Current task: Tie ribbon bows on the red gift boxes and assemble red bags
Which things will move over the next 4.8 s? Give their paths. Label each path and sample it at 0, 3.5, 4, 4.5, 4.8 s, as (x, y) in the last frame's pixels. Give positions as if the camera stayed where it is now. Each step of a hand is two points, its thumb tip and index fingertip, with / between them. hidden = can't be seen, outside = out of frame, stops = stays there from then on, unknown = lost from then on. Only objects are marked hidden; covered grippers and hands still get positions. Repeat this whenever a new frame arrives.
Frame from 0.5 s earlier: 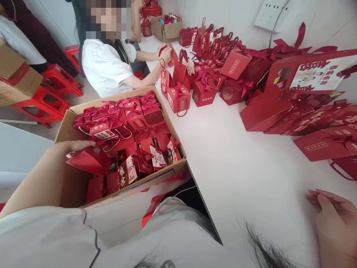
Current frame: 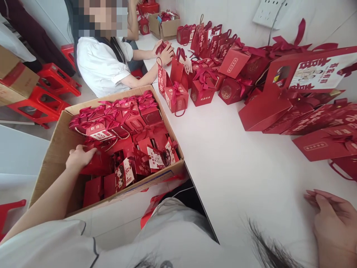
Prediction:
red gift box with folded base: (96, 162) hidden (256, 189) (233, 182) (232, 182)
right hand: (314, 196)/(318, 194) (308, 196)/(311, 193) (324, 206)/(334, 179) (273, 200)/(264, 184) (276, 192)/(265, 181)

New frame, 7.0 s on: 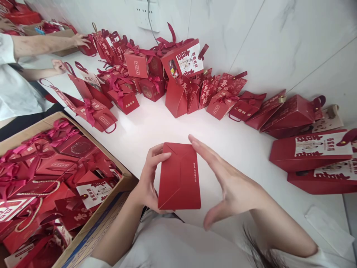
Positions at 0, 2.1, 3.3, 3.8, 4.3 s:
red gift box with folded base: (179, 176) outside hidden hidden outside
left hand: (174, 226)/(171, 155) outside unknown
right hand: (200, 221)/(194, 145) (189, 178)/(179, 171) stops

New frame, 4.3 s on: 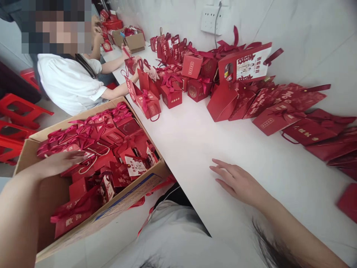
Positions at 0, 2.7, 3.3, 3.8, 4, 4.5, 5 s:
red window gift box with white label and strap: hidden (280, 156) (279, 155) (276, 156) (277, 156) (280, 151) (294, 145)
left hand: (90, 157)/(88, 157) (295, 144)/(282, 142) (290, 138)/(282, 138) (287, 140)/(273, 140) (290, 140)/(278, 137) (304, 131)/(293, 131) (314, 130)/(302, 130)
right hand: (221, 178)/(212, 169) (308, 151)/(295, 152) (308, 149)/(299, 148) (303, 147)/(294, 148) (303, 145)/(297, 147) (315, 136)/(308, 138) (325, 135)/(316, 137)

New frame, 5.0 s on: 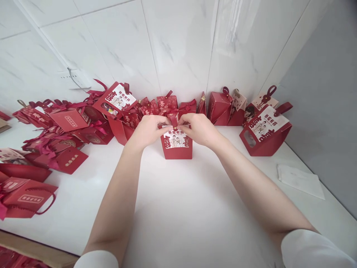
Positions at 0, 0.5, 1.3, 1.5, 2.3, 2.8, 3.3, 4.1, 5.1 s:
red window gift box with white label and strap: (177, 142) (177, 145) (170, 154) (171, 154) (174, 156) (174, 155) (176, 155) (181, 142) (182, 141)
left hand: (173, 128)/(171, 130) (175, 129)/(171, 131) (168, 143)/(165, 144) (171, 142)/(163, 145) (174, 142)/(154, 145) (174, 141)/(164, 145) (174, 141)/(166, 146) (171, 144)/(171, 138) (170, 143)/(174, 143)
right hand: (181, 126)/(180, 130) (181, 126)/(179, 129) (174, 132)/(173, 134) (174, 132)/(171, 134) (181, 135)/(170, 127) (175, 129)/(178, 127) (172, 128)/(170, 125) (182, 119)/(183, 116) (196, 139)/(188, 134)

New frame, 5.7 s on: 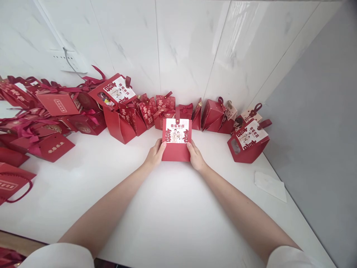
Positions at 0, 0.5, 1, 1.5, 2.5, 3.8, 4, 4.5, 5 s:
red window gift box with white label and strap: (177, 140) (177, 139) (175, 144) (175, 144) (177, 144) (174, 137) (176, 137) (176, 143) (170, 145)
left hand: (165, 142)/(167, 140) (167, 160)/(170, 140) (159, 139)/(161, 136) (173, 159)/(173, 141) (172, 152)/(175, 144) (166, 144)/(170, 147) (169, 147)/(171, 148) (171, 156)/(172, 144) (162, 149)/(168, 148)
right hand: (188, 141)/(184, 134) (190, 141)/(183, 135) (187, 144)/(189, 132) (179, 152)/(174, 145) (178, 153)/(185, 135) (177, 156)/(172, 147) (177, 157)/(174, 146) (176, 153)/(177, 137) (173, 163)/(182, 136)

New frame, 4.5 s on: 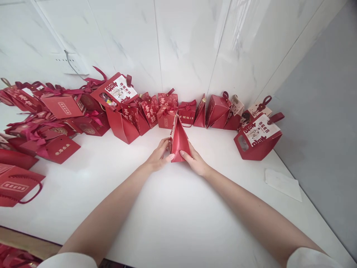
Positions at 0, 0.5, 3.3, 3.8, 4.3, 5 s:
red window gift box with white label and strap: (180, 141) (174, 143) (182, 134) (190, 142) (175, 128) (175, 141)
left hand: (175, 155)/(176, 142) (166, 149)/(172, 147) (170, 141)/(168, 137) (176, 147)/(179, 143) (167, 138)/(173, 137) (186, 157)/(197, 154)
right hand: (181, 152)/(181, 135) (178, 162)/(186, 134) unknown

